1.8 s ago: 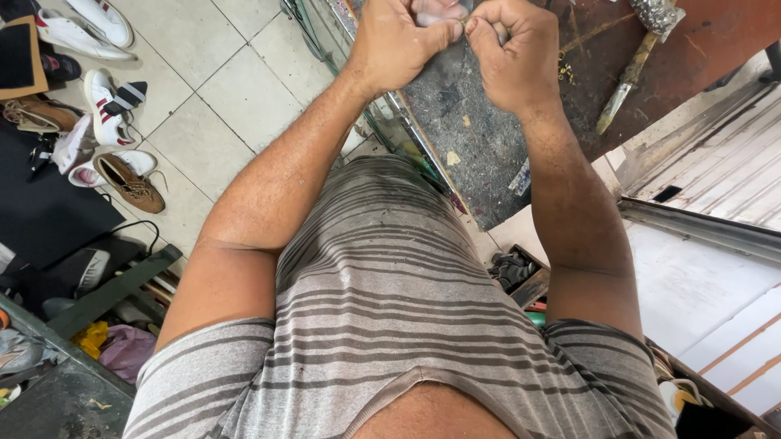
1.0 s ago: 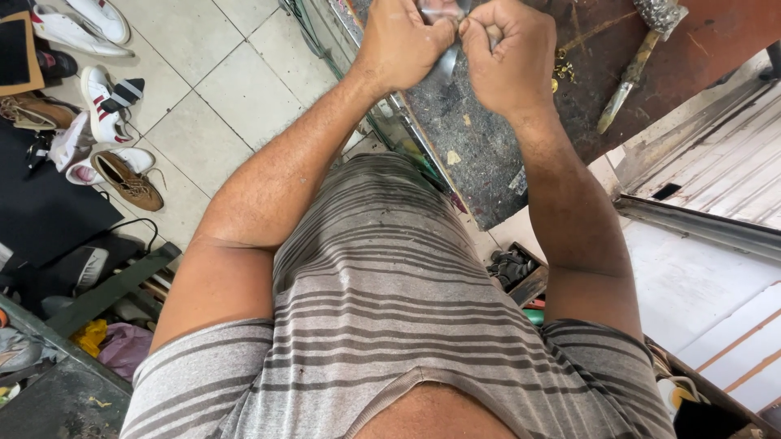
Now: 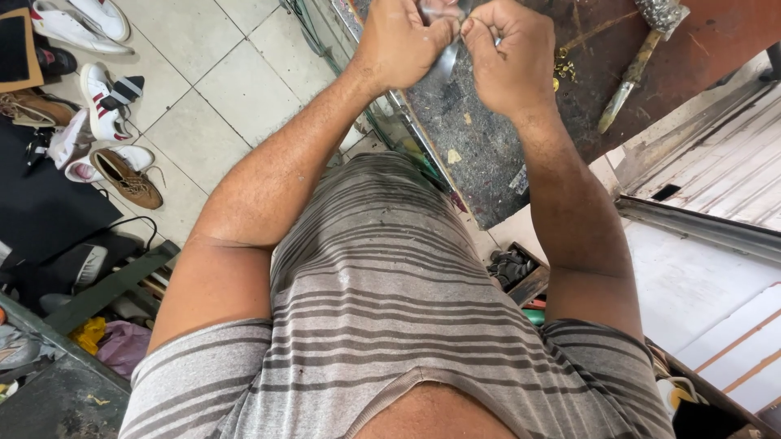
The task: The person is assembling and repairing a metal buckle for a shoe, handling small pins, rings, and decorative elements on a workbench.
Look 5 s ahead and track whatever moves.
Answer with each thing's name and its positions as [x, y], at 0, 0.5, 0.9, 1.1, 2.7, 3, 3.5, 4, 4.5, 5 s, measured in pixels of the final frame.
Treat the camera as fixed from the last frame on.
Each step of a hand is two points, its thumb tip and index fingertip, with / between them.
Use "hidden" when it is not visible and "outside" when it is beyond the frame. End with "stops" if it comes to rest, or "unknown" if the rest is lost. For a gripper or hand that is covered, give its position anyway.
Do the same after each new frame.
clear plastic shoe strap with gold buckle: [448, 27] [447, 25] [446, 33] [449, 29] [445, 40] [445, 39] [445, 38] [457, 30] [464, 22] [467, 28]
left hand: [451, 17]/[452, 29] [449, 18]/[448, 16] [451, 14]/[445, 17] [454, 17]/[447, 21] [428, 28]/[403, 35] unknown
right hand: [471, 19]/[471, 41] [470, 22]/[466, 42] [473, 23]/[473, 44] [472, 19]/[472, 36] [569, 55]/[594, 79] [551, 58]/[555, 61] [561, 40]/[550, 47] [576, 31]/[569, 40] [487, 36]/[508, 28] [473, 32]/[501, 18]

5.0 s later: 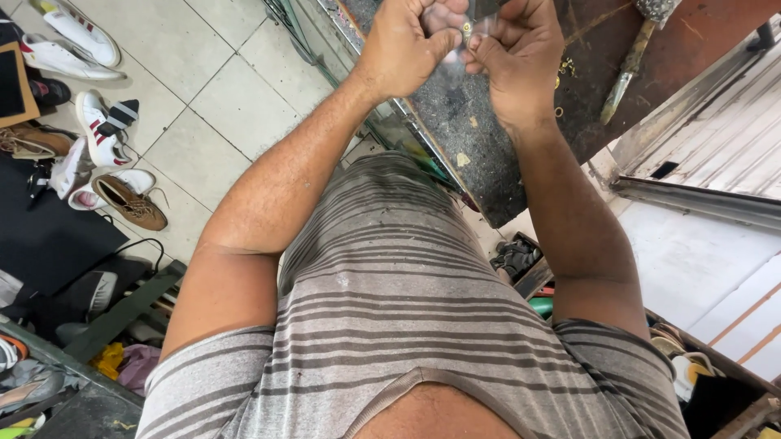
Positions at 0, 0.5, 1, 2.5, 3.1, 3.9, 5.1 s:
left hand: [459, 36]/[460, 12] [461, 36]/[456, 15] [460, 38]/[459, 18] [447, 33]/[454, 53] [456, 40]/[456, 37] [454, 37]/[440, 52] [443, 34]/[423, 46]
right hand: [472, 35]/[500, 20] [463, 47]/[496, 22] [467, 45]/[505, 26] [477, 32]/[474, 48] [474, 29]/[475, 27] [469, 34]/[475, 22] [466, 26]/[476, 23]

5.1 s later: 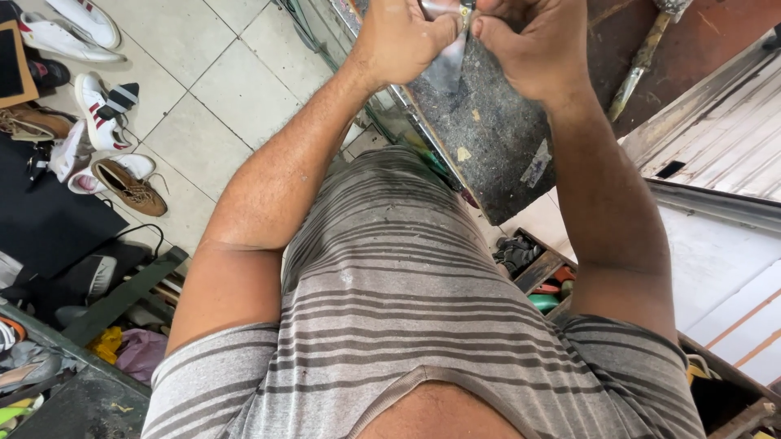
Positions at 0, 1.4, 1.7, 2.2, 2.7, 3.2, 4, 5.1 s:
clear plastic shoe strap with gold buckle: [459, 24] [449, 48] stops
left hand: [447, 25]/[426, 37] [453, 15]/[444, 44] [444, 18]/[432, 39] unknown
right hand: [471, 17]/[482, 14] [568, 66]/[566, 59] [542, 56]/[543, 52] unknown

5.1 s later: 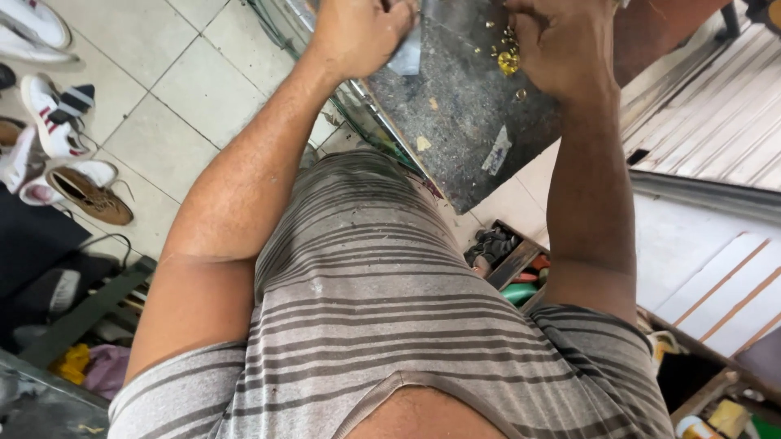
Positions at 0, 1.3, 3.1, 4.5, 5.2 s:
clear plastic shoe strap with gold buckle: [410, 39] [418, 13] [415, 37] [408, 27] [423, 17]
left hand: [400, 3]/[402, 33] [410, 0]/[414, 1] outside/[384, 22] [394, 19]/[381, 26] [410, 5]/[414, 19]
right hand: [522, 15]/[514, 21] outside/[436, 0] unknown

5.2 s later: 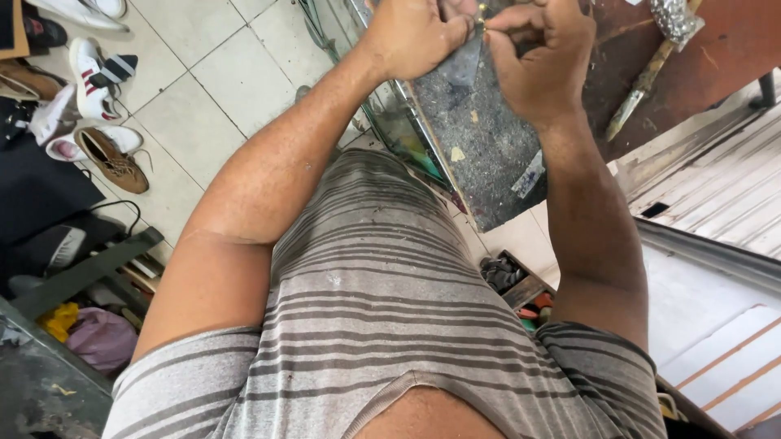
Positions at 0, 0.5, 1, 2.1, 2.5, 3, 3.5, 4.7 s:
left hand: [461, 22]/[463, 35] [464, 26]/[471, 31] [459, 28]/[468, 36] [466, 33]/[478, 28] [467, 34]/[477, 36] [468, 32]/[479, 35] [490, 11]/[482, 44] unknown
right hand: [495, 22]/[500, 26] [488, 21]/[515, 3] [486, 24]/[510, 9] [490, 24]/[501, 26] [484, 27]/[508, 17] [492, 15]/[510, 14] [535, 17]/[561, 26] [582, 65]/[582, 64]

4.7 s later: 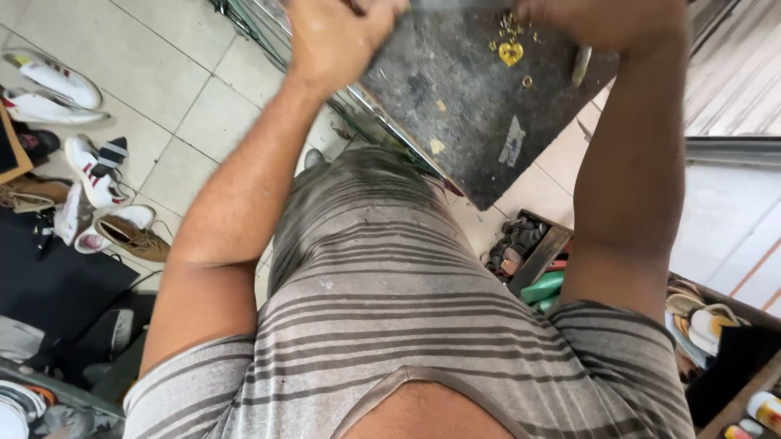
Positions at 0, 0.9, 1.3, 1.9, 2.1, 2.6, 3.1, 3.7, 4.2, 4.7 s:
right hand: [523, 12]/[524, 11] [482, 68]/[483, 71] outside [463, 46]/[487, 31] outside outside unknown

